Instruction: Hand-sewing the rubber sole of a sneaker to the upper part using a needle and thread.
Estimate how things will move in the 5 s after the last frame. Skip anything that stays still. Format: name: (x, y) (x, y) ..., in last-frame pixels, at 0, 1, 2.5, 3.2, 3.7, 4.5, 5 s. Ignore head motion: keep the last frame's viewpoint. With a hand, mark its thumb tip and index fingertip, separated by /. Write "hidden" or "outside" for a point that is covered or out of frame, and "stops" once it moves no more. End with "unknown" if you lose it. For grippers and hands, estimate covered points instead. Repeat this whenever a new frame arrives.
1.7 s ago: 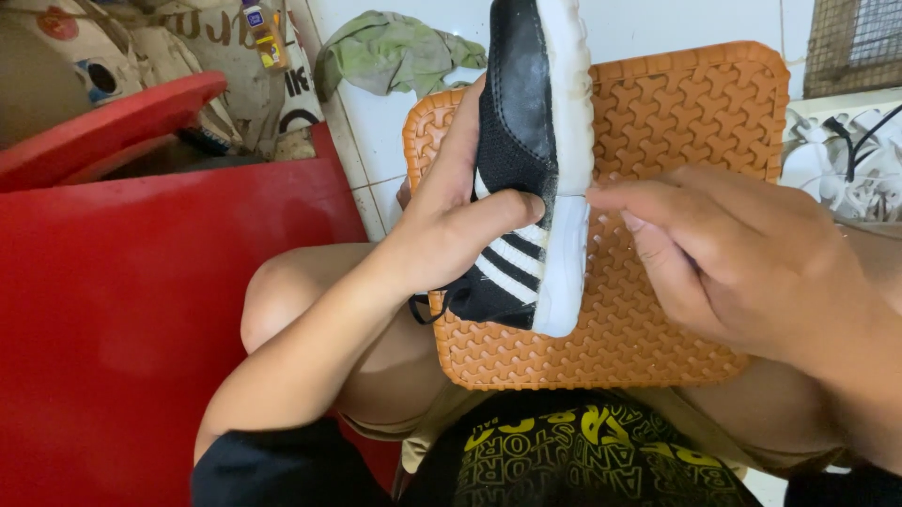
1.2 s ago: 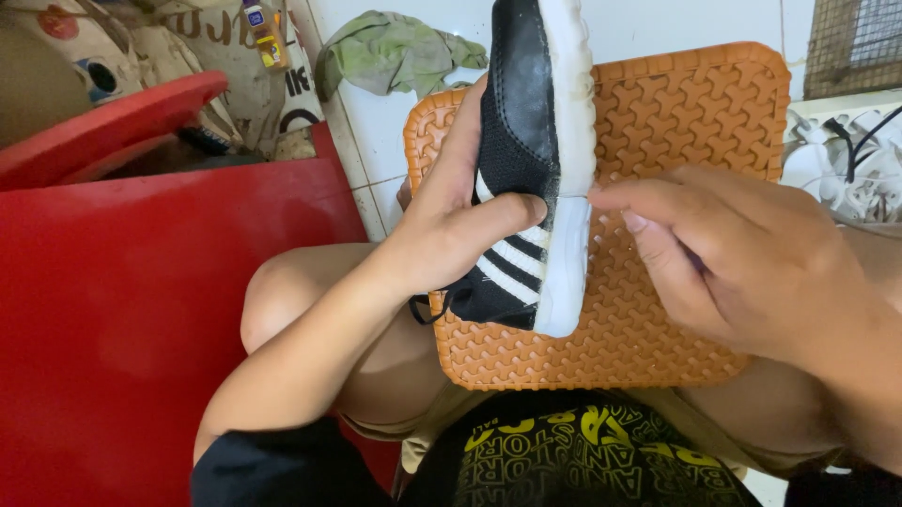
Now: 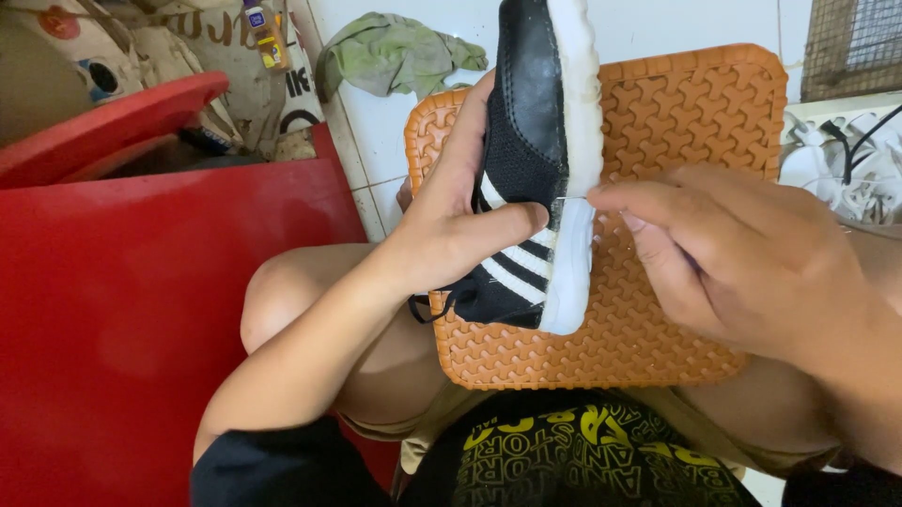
right hand: (639, 209)/(605, 195) (639, 213)/(603, 198) (643, 219)/(603, 201) (657, 209)/(609, 207) (652, 203)/(610, 207) (652, 214)/(606, 203) (643, 207)/(603, 202)

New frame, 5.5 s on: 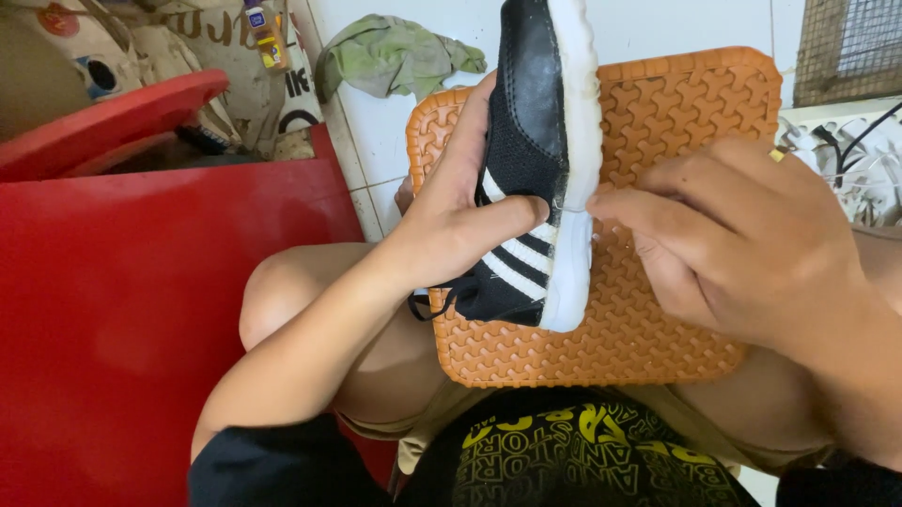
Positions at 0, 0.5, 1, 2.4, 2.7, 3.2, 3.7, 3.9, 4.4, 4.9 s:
sewing awl with purple handle: (641, 224) (643, 223) (671, 224) (650, 217) (647, 218) (644, 212) (658, 217) (654, 212) (657, 216) (655, 221)
left hand: (540, 199)/(527, 66) (540, 199)/(518, 64) (587, 204)/(531, 71) (546, 132)/(549, 69) (542, 131)/(549, 72) (534, 130)/(539, 69) (536, 127)/(536, 66) stops
right hand: (642, 208)/(602, 201) (652, 204)/(610, 203) (692, 189)/(640, 189) (664, 185)/(616, 182) (668, 189)/(615, 184) (649, 203)/(606, 186) (637, 201)/(606, 193) (647, 195)/(608, 186) (624, 211)/(598, 189) (636, 195)/(604, 199)

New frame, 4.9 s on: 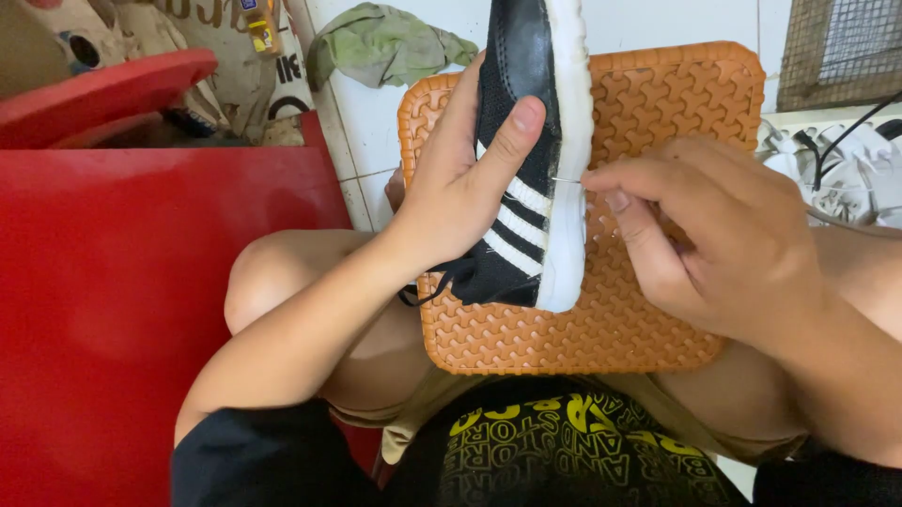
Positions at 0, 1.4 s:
right hand: (624, 180)/(592, 183) (641, 167)/(612, 162)

